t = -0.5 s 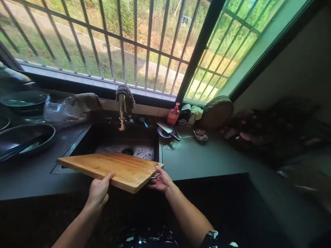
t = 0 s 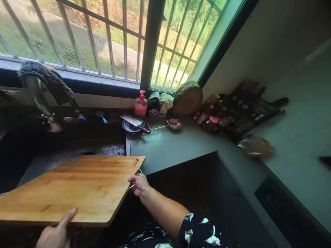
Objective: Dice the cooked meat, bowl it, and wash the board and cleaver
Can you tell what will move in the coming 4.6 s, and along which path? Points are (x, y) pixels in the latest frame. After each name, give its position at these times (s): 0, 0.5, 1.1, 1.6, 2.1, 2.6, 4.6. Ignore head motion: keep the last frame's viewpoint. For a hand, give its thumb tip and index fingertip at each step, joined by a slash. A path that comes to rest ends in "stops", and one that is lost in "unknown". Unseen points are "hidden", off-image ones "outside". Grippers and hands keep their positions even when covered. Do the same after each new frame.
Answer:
wooden cutting board: (75, 187) (128, 173) (162, 157) stops
cleaver with dark handle: (135, 123) (135, 123) (135, 123) (135, 123) (135, 123) (133, 122) (179, 145)
right hand: (128, 180)/(132, 174) (165, 163)/(166, 162) (189, 149)/(187, 148) (177, 144)/(176, 144) unknown

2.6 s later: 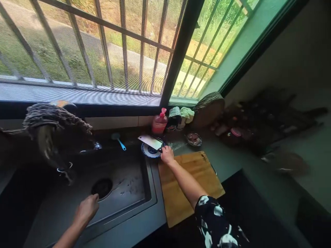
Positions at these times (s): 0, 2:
cleaver with dark handle: (154, 144) (209, 172)
left hand: (97, 204)/(100, 198) (144, 182)/(140, 180)
right hand: (161, 154)/(161, 150) (204, 145)/(202, 143)

